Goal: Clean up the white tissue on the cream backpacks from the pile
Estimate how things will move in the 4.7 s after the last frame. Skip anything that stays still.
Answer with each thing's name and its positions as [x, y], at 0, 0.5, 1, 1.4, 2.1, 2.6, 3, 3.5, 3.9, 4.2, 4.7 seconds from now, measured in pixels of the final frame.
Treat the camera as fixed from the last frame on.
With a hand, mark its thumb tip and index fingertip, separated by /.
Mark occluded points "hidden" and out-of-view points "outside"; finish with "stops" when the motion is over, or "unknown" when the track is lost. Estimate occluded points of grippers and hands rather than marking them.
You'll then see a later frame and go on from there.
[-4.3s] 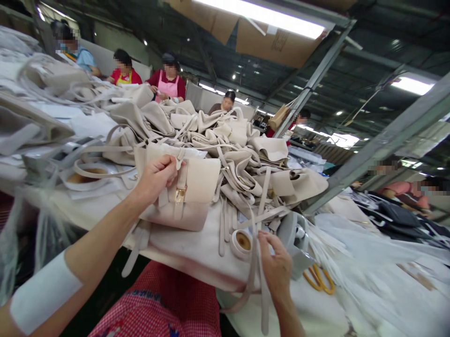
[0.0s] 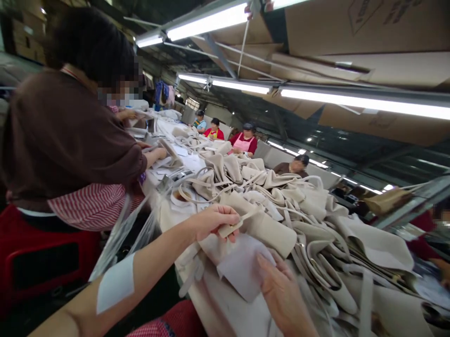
white tissue sheet: [245, 266] [243, 241] [234, 239] [239, 240] [241, 244] [252, 256] [260, 259] [273, 260] [256, 258] [248, 252] [243, 251]
cream leather hang tag: [229, 227] [238, 240] [238, 242] [239, 244] [245, 251] hidden hidden hidden hidden hidden hidden
left hand: [245, 220]/[238, 225] [248, 232]/[237, 238] [240, 240]/[228, 247] [237, 246]/[223, 243] [237, 238]/[238, 240] [255, 245]/[253, 244] [258, 234]/[250, 243] [265, 244]/[259, 246] [262, 228]/[255, 238] [257, 237]/[247, 239] [248, 229]/[243, 227]
right hand: [258, 252]/[256, 249] [256, 243]/[253, 237] [245, 237]/[242, 232] [246, 233]/[247, 222] [251, 240]/[250, 227] [251, 246]/[252, 231] [280, 254]/[272, 239] [255, 259]/[253, 259] [253, 281]/[254, 254] [243, 277]/[246, 252] [252, 232]/[249, 237]

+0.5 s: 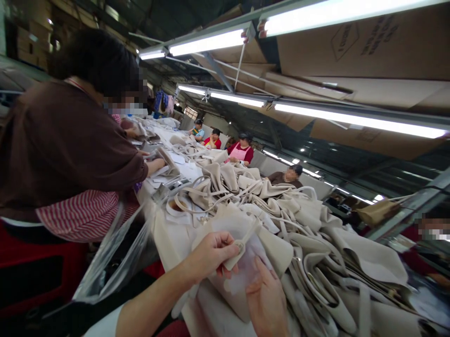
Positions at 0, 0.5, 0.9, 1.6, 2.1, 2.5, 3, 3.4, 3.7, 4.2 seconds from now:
white tissue sheet: [240, 255] [232, 253] [237, 253] [239, 258] [250, 271] [258, 274] [271, 276] [253, 272] [246, 267] [240, 266]
cream leather hang tag: [236, 254] [235, 255] [236, 258] [243, 265] hidden hidden hidden hidden hidden hidden
left hand: [246, 245]/[235, 251] [238, 254]/[226, 261] [235, 260]/[220, 257] [234, 252]/[236, 254] [253, 259]/[251, 257] [256, 248]/[248, 256] [263, 258]/[256, 260] [260, 241]/[253, 251] [254, 251]/[245, 252] [246, 242]/[240, 240]
right hand: [253, 257]/[250, 250] [242, 250]/[239, 244] [244, 246]/[245, 234] [248, 254]/[247, 239] [249, 260]/[249, 244] [278, 268]/[270, 253] [253, 274]/[251, 274] [251, 299]/[252, 268] [240, 293]/[244, 266] [249, 245]/[247, 250]

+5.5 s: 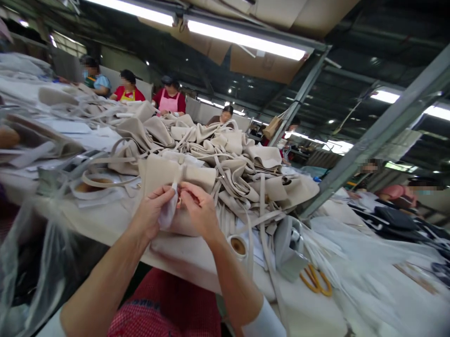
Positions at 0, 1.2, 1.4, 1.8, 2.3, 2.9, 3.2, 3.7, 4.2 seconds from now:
cream backpack: [177, 194] [173, 190] [175, 198] [169, 203] stops
white tissue sheet: [169, 208] [169, 201] [174, 202] [174, 198] [172, 199] [168, 210] [168, 216] [169, 218] [167, 214]
left hand: [179, 191]/[173, 194] [178, 189]/[176, 192] [176, 192]/[179, 195] [174, 196]/[180, 196] [174, 202]/[173, 190] [170, 196]/[160, 203] [172, 202]/[166, 204] [174, 202]/[174, 202] [173, 200]/[164, 201]

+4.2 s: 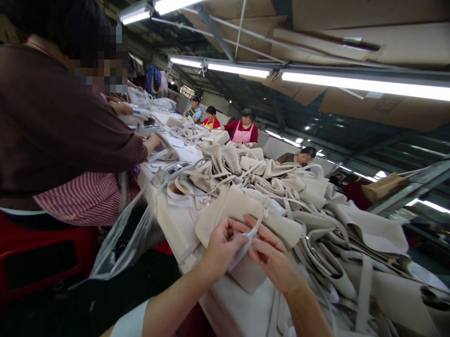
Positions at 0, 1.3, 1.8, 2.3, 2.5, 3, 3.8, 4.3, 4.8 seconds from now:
cream backpack: [245, 236] hidden [295, 170] hidden hidden hidden hidden hidden hidden
cream backpack: hidden hidden [257, 213] [254, 206] [253, 207] [245, 226] [250, 258] [268, 251] [274, 263]
left hand: [255, 238]/[241, 233] [205, 220]/[208, 227] [195, 214]/[197, 219] [197, 214]/[200, 217] [197, 215]/[200, 217] [199, 215]/[200, 217] [227, 229]/[225, 212] [242, 215]/[247, 191] [268, 221]/[258, 226]

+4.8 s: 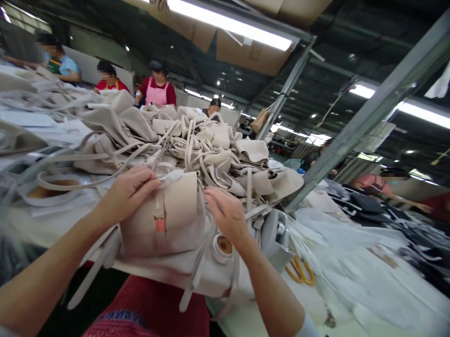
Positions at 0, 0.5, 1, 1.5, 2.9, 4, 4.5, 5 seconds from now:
cream backpack: [163, 217] [160, 216] [138, 227] [120, 242] [138, 241] [145, 236] [144, 236] [148, 235]
cream leather hang tag: hidden [257, 214] [249, 205] [160, 211] [150, 197] [152, 209] [149, 214] [151, 210]
left hand: [160, 181]/[156, 190] [150, 182]/[149, 192] [145, 179]/[148, 187] [143, 174]/[142, 187] [147, 205]/[145, 204] [153, 223]/[148, 221] [150, 235]/[153, 220] [143, 222]/[145, 224]
right hand: [213, 197]/[208, 193] [250, 224]/[254, 220] [244, 207]/[245, 210] [145, 210]/[150, 219] [150, 222]/[151, 211] [154, 219]/[160, 216] [149, 223]/[155, 221] [148, 224]/[152, 221]

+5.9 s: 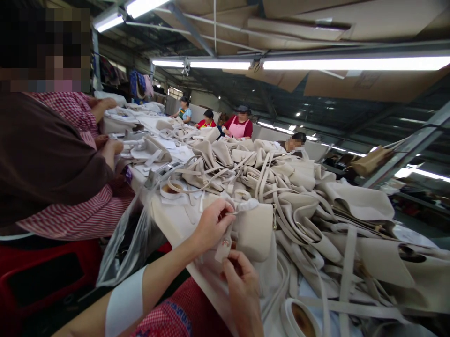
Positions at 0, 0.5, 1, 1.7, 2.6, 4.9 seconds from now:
cream backpack: [236, 245] [240, 239] [239, 234] [238, 232] [239, 243] [229, 246]
white tissue sheet: hidden hidden hidden hidden [261, 252] [226, 228]
cream leather hang tag: [224, 248] [223, 237] [224, 243] [223, 240] [238, 259] [222, 224]
left hand: [235, 216]/[234, 214] [243, 219]/[240, 221] [236, 229]/[237, 234] [233, 228]/[233, 231] [247, 241]/[241, 248] [219, 232]/[219, 227]
right hand: [223, 259]/[220, 259] [244, 270]/[235, 264] outside/[325, 325] outside/[324, 323] [257, 287]/[246, 275] [223, 217]/[224, 215]

